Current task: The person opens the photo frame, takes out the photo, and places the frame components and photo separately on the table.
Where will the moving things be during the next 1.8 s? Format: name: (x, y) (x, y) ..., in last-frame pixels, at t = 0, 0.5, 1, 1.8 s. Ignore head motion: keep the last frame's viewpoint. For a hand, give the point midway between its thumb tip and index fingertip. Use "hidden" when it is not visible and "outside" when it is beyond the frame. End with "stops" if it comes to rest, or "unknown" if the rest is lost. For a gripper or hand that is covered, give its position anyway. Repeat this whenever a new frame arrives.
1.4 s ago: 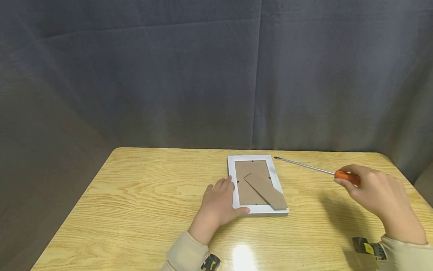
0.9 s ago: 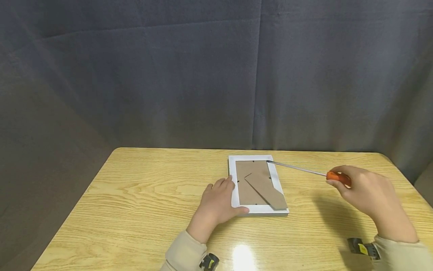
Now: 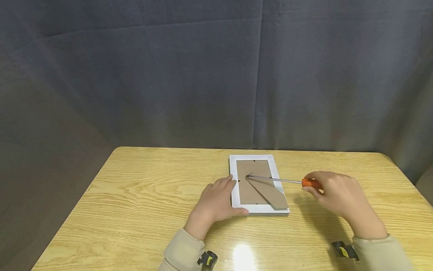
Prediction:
orange-handled screwdriver: (296, 182) (290, 184) (288, 184) (283, 173)
right hand: (300, 182) (295, 184) (293, 184) (291, 169)

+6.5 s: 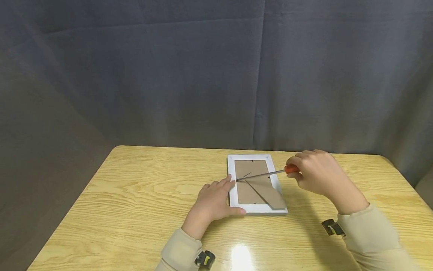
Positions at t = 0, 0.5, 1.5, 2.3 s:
orange-handled screwdriver: hidden (283, 178) (291, 176) (320, 166)

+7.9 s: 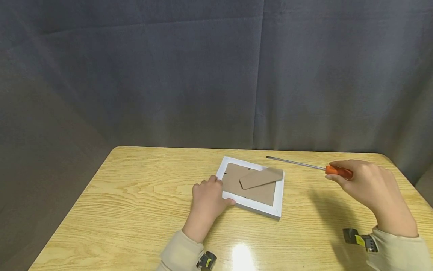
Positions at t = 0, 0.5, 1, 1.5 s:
left hand: (228, 191) (233, 196) (236, 201) (233, 191)

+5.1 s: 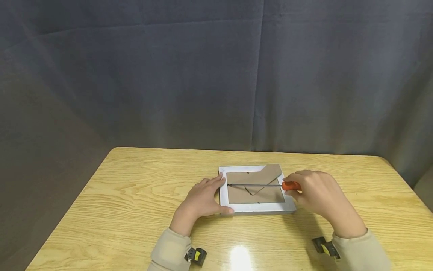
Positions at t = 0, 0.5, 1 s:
orange-handled screwdriver: hidden (276, 186) (272, 178)

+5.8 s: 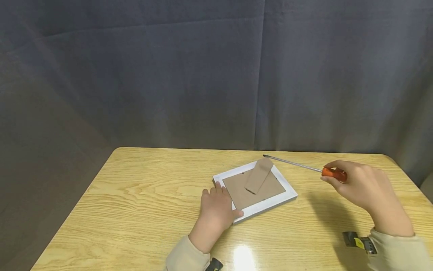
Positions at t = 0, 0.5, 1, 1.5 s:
left hand: (233, 197) (230, 185) (229, 193) (229, 197)

